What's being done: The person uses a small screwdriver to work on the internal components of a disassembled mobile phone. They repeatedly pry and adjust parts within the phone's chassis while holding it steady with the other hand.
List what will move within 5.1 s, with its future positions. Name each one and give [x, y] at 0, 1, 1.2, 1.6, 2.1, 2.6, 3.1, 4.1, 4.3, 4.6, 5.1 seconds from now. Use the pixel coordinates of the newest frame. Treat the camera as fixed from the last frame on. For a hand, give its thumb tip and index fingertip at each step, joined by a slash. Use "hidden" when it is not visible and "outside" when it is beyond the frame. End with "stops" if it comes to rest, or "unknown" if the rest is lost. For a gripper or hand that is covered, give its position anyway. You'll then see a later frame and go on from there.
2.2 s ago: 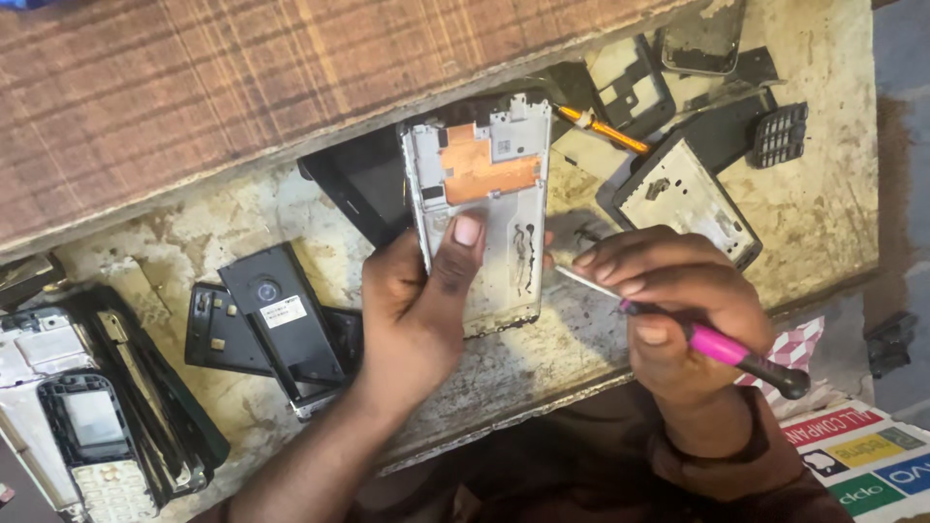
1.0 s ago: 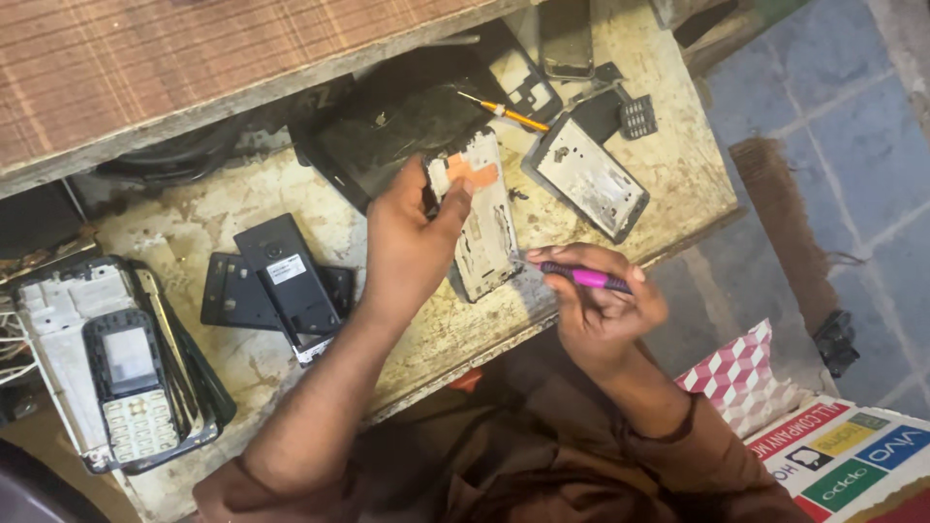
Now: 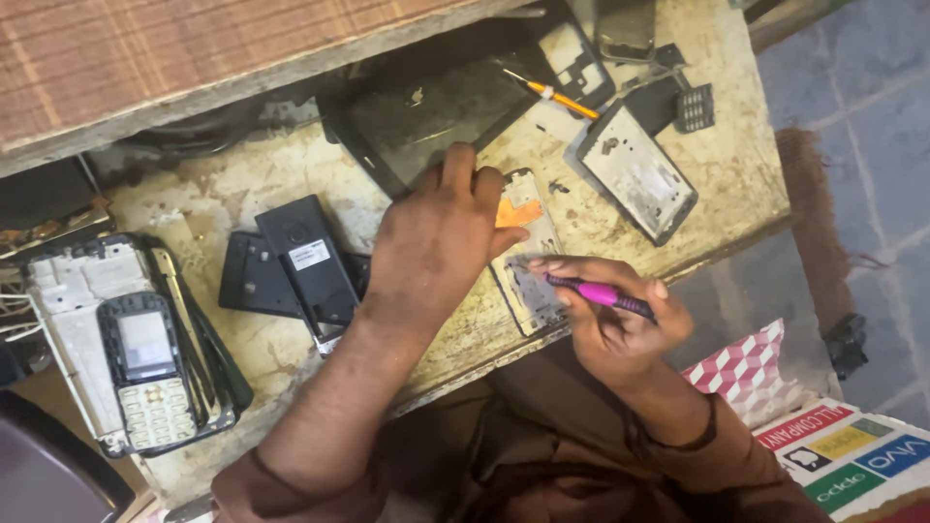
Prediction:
silver phone chassis with copper patch: [526, 250] [469, 209] [473, 206] [477, 209] [481, 215] [488, 220] [473, 212] stops
pink and black screwdriver: [593, 292] [525, 196] [532, 187] [533, 184] [531, 189] [532, 198] [535, 179] [546, 177] [538, 183] stops
left hand: [517, 242]/[479, 194] [436, 179]/[429, 159] [432, 180]/[432, 158] [437, 175]/[437, 160] [446, 187]/[445, 159] [453, 188]/[462, 158] [439, 176]/[439, 157] [454, 198]/[449, 158] [455, 192]/[450, 159] [452, 184]/[450, 151] [456, 192]/[447, 155]
right hand: [561, 288]/[648, 281] [498, 224]/[560, 152] [498, 219]/[559, 146] [496, 217]/[556, 136] [496, 220]/[558, 142] [500, 231]/[568, 137] [502, 208]/[576, 124] [510, 207]/[589, 127] [503, 213]/[572, 140] [497, 219]/[560, 141] [501, 215]/[564, 141]

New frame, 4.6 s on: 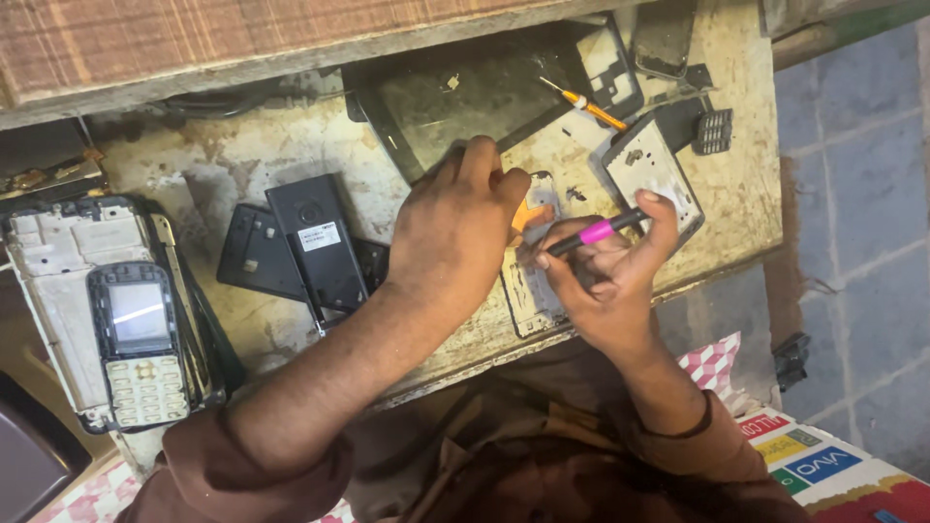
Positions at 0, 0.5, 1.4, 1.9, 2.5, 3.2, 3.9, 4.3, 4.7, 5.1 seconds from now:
left hand: [507, 223]/[513, 191] [508, 229]/[506, 193] [501, 225]/[502, 198] [505, 222]/[507, 196] [504, 217]/[504, 201] stops

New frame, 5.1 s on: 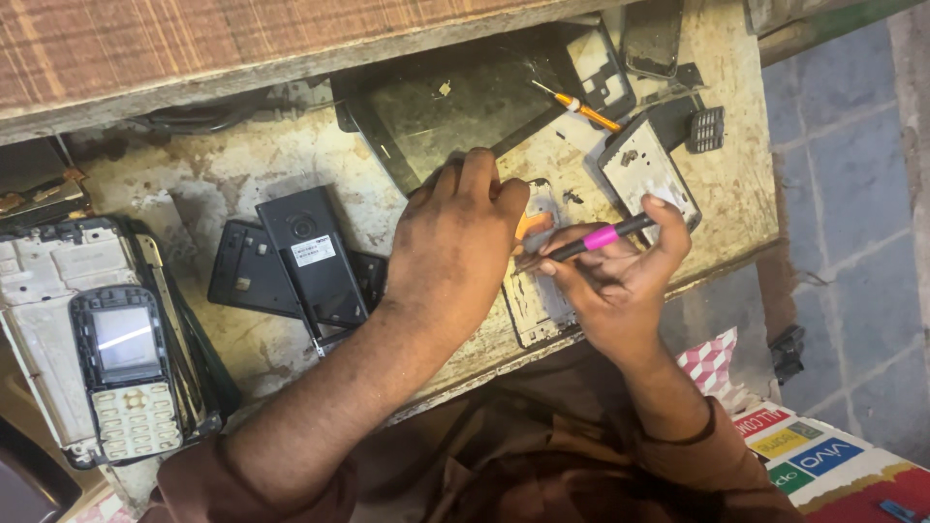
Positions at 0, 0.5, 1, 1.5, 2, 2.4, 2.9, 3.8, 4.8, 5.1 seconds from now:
right hand: [549, 264]/[638, 200] [545, 272]/[630, 208] [551, 265]/[644, 201] [552, 262]/[647, 196] [552, 266]/[645, 200] [549, 271]/[633, 226] [552, 265]/[651, 204] [546, 272]/[631, 230] [546, 269]/[634, 218] [548, 270]/[632, 215]

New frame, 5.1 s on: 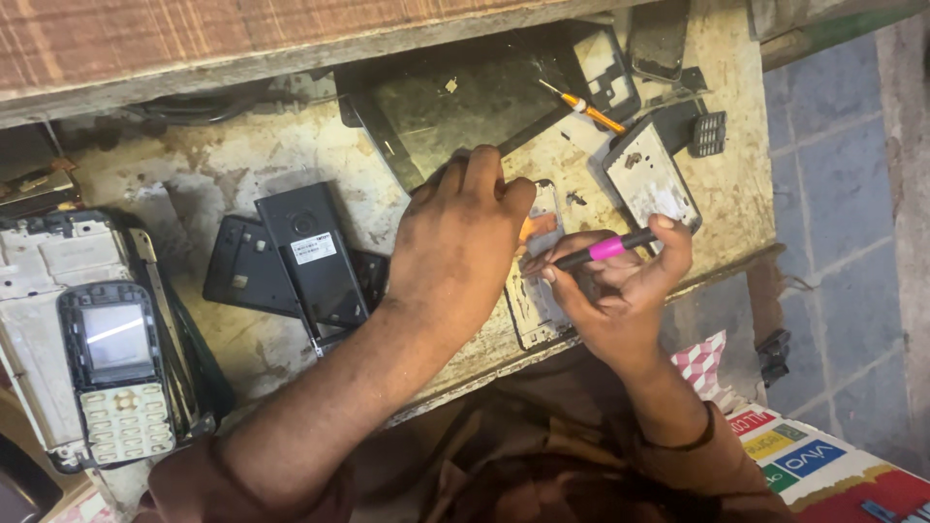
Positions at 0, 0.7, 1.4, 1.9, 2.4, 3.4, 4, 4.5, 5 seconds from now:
right hand: [551, 272]/[639, 219] [552, 270]/[644, 207] [554, 267]/[646, 201] [552, 270]/[641, 203] [558, 266]/[652, 201] [555, 267]/[653, 198] [554, 267]/[649, 203] stops

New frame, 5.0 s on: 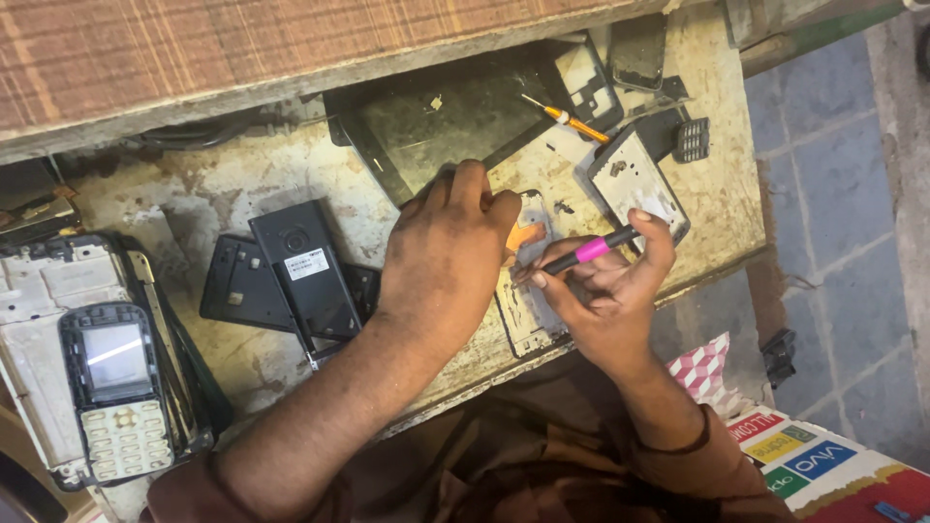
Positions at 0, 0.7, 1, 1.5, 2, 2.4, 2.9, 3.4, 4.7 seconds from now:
right hand: [541, 277]/[627, 214] [545, 275]/[632, 212] [547, 275]/[633, 211] [541, 285]/[625, 224] [542, 287]/[638, 234] [536, 286]/[625, 232] [533, 283]/[612, 225] [541, 277]/[634, 206] [536, 282]/[618, 216]

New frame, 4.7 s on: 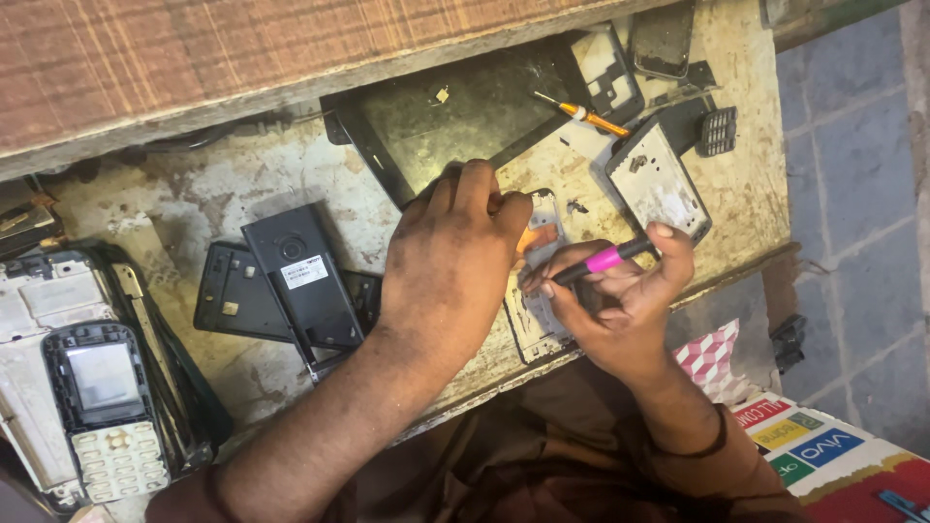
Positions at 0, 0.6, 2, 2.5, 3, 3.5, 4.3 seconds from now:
silver phone chassis with copper patch: [539, 276] [538, 279] [543, 289] [544, 291] [548, 293] [546, 285] [556, 291]
pink and black screwdriver: [594, 263] [596, 260] [656, 356] [632, 337] [622, 327] [641, 324] [653, 305]
left hand: [504, 238]/[503, 222] [506, 240]/[504, 224] [514, 270]/[506, 229] [516, 275]/[503, 232] [510, 272]/[518, 265] [512, 315]/[524, 309] [541, 329]/[499, 326]
right hand: [546, 290]/[638, 227] [551, 286]/[642, 223] [614, 356]/[742, 356] [606, 335]/[632, 328] [596, 328]/[614, 318] [617, 325]/[631, 312] [640, 316]/[645, 298]

